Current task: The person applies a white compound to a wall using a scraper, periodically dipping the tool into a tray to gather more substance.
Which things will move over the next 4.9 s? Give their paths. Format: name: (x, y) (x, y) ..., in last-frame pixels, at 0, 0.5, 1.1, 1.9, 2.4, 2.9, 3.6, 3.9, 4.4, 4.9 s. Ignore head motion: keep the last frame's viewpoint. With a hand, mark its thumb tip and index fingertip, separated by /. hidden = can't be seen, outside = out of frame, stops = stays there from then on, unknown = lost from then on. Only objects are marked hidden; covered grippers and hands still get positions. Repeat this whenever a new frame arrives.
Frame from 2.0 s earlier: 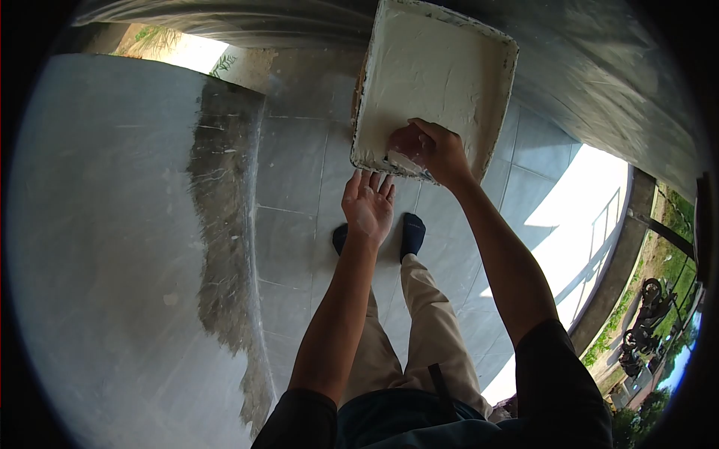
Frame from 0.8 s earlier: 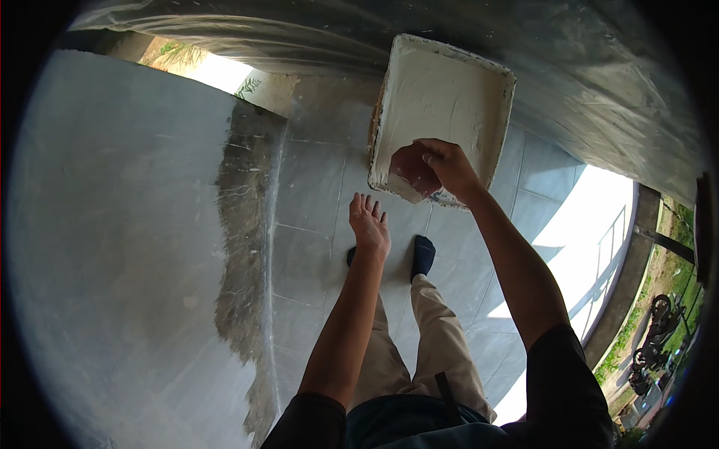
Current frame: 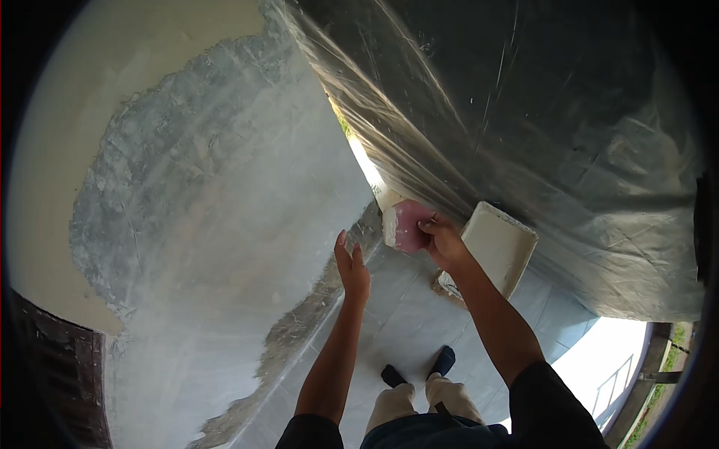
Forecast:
red plastic scraper: (407, 226) (272, 247) (162, 281) (81, 279) (97, 266) (97, 268) (69, 284) (60, 256) (72, 289) (66, 270)
left hand: (354, 246)/(342, 233) (230, 279)/(210, 260) (154, 322)/(127, 308) (114, 291)/(71, 294) (115, 289)/(74, 296) (121, 293)/(103, 280) (151, 296)/(126, 265) (149, 298)/(124, 266) (154, 297)/(130, 265) (149, 292)/(124, 264)
right hand: (419, 222)/(413, 213) (282, 245)/(278, 232) (168, 284)/(164, 271) (99, 281)/(77, 278) (112, 276)/(93, 271) (110, 271)/(91, 263) (73, 272)/(55, 257) (66, 258)/(50, 236) (76, 282)/(59, 267) (70, 267)/(57, 247)

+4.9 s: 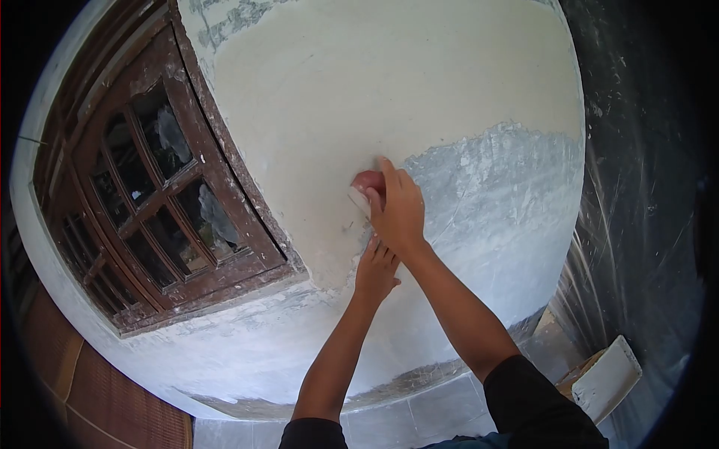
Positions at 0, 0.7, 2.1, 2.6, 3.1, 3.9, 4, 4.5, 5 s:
red plastic scraper: (367, 190) (330, 236) (321, 232) (339, 232) (357, 212) (356, 204) (354, 207) (333, 217) (330, 220)
left hand: (397, 277)/(405, 237) (403, 263)/(406, 237) (383, 255)/(399, 237) (404, 266)/(407, 241) (400, 278)/(407, 245) (400, 287)/(407, 246) (407, 287)/(407, 245) (393, 265)/(410, 241) (406, 265)/(409, 238)
right hand: (374, 192)/(383, 161) (341, 234)/(337, 206) (334, 232)/(334, 203) (351, 232)/(349, 207) (366, 216)/(361, 193) (369, 200)/(362, 178) (369, 204)/(361, 181) (341, 217)/(331, 197) (343, 220)/(326, 201)

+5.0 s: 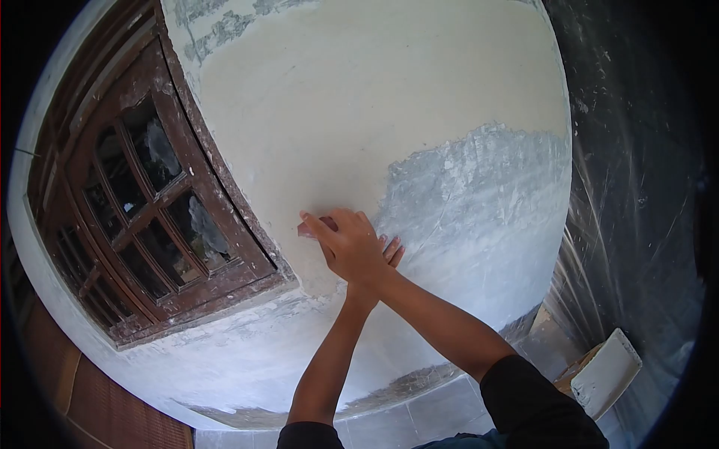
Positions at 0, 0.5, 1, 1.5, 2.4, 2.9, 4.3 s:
red plastic scraper: (316, 228) (396, 174) (405, 185) (360, 202) (371, 193) (370, 195) (416, 175)
left hand: (395, 270)/(397, 243) (393, 288)/(402, 248) (387, 288)/(399, 251) (389, 284)/(399, 250) (388, 289)/(398, 252) (389, 289)/(399, 252) (405, 276)/(419, 238)
right hand: (328, 228)/(311, 210) (400, 178)/(400, 152) (404, 190)/(406, 165) (366, 204)/(363, 181) (385, 191)/(382, 166) (380, 196)/(378, 170) (414, 179)/(415, 153)

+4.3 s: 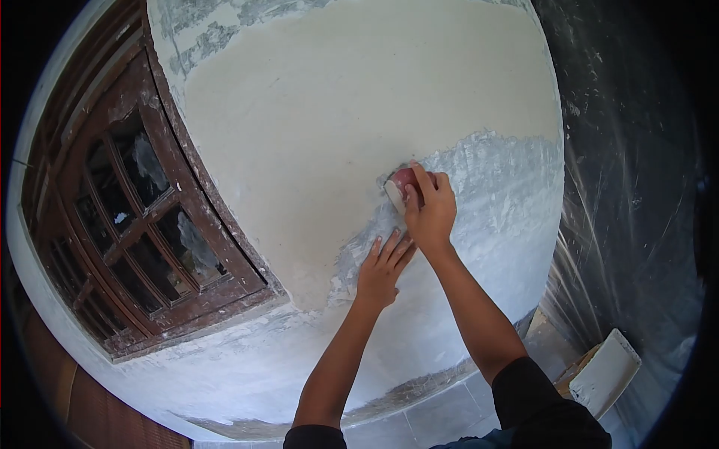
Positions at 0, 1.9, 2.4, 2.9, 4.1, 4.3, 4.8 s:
red plastic scraper: (404, 187) (316, 240) (315, 248) (329, 244) (350, 270) (320, 279) (364, 260)
left hand: (396, 288)/(409, 250) (403, 263)/(409, 238) (398, 288)/(401, 259) (377, 306)/(381, 282) (362, 332)/(369, 311) stops
right hand: (403, 191)/(403, 165) (328, 242)/(320, 219) (331, 246)/(328, 222) (336, 251)/(334, 230) (353, 273)/(360, 251) (342, 279)/(344, 257) (362, 264)/(366, 242)

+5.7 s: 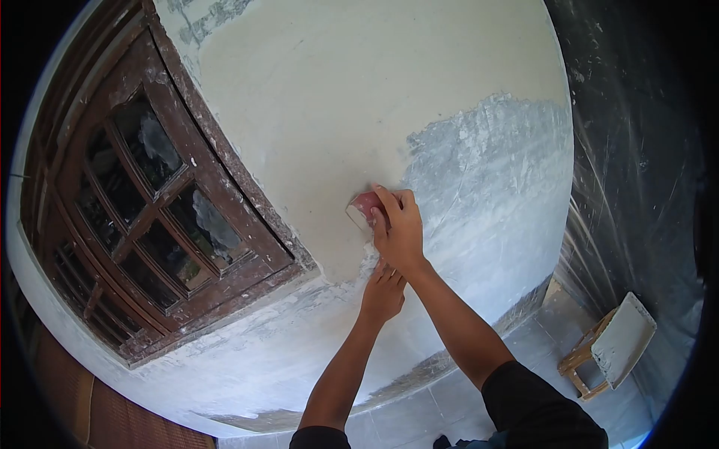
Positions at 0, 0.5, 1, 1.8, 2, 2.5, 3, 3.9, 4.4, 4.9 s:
red plastic scraper: (366, 210) (427, 161) (436, 132) (419, 157) (482, 157) (572, 210) (622, 252) (649, 338) (646, 362) (629, 372)
left hand: (401, 291)/(407, 267) (417, 257)/(423, 226) (426, 255)/(430, 215) (417, 255)/(429, 215) (428, 250)/(435, 211) (533, 248)/(542, 219) (596, 255)/(603, 230) (629, 328)/(639, 312) (614, 355)/(621, 343) (589, 378)/(584, 374)
right hand: (386, 207)/(388, 182) (428, 163)/(436, 140) (436, 134)/(439, 110) (429, 160)/(428, 138) (494, 155)/(498, 133) (584, 209)/(588, 200) (630, 253)/(635, 246) (653, 344)/(658, 339) (648, 369)/(652, 362) (633, 379)/(635, 374)

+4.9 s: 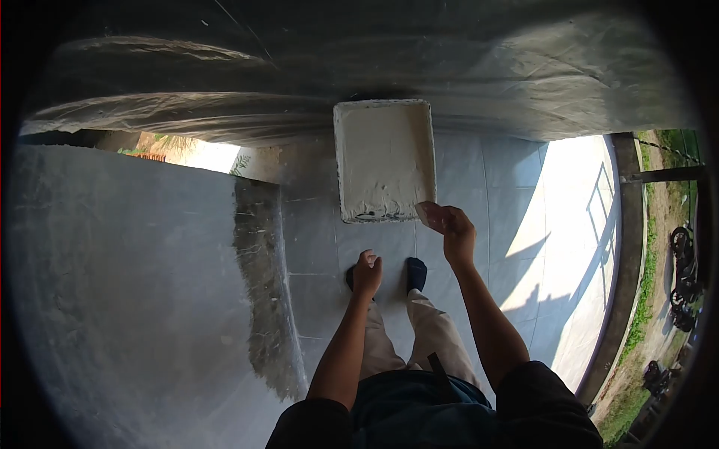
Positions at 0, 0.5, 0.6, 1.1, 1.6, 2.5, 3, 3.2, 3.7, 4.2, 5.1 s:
red plastic scraper: (431, 217) (368, 210) (360, 209) (351, 213) (355, 209) (360, 201) (355, 203) (358, 204) (377, 197) (379, 197) (365, 193)
left hand: (378, 257)/(370, 251) (343, 233)/(352, 233) (336, 230)/(349, 229) (326, 223)/(350, 219) (325, 224)/(350, 219) (332, 222)/(355, 218) (332, 222)/(355, 217) (332, 221)/(355, 218) (336, 222)/(357, 217) stops
right hand: (447, 219)/(444, 209) (380, 209)/(373, 202) (371, 209)/(363, 202) (363, 216)/(347, 212) (365, 210)/(354, 204) (365, 193)/(356, 186) (359, 195)/(349, 187) (362, 195)/(351, 187) (384, 187)/(374, 180) (387, 189)/(377, 181) (373, 185)/(363, 178)

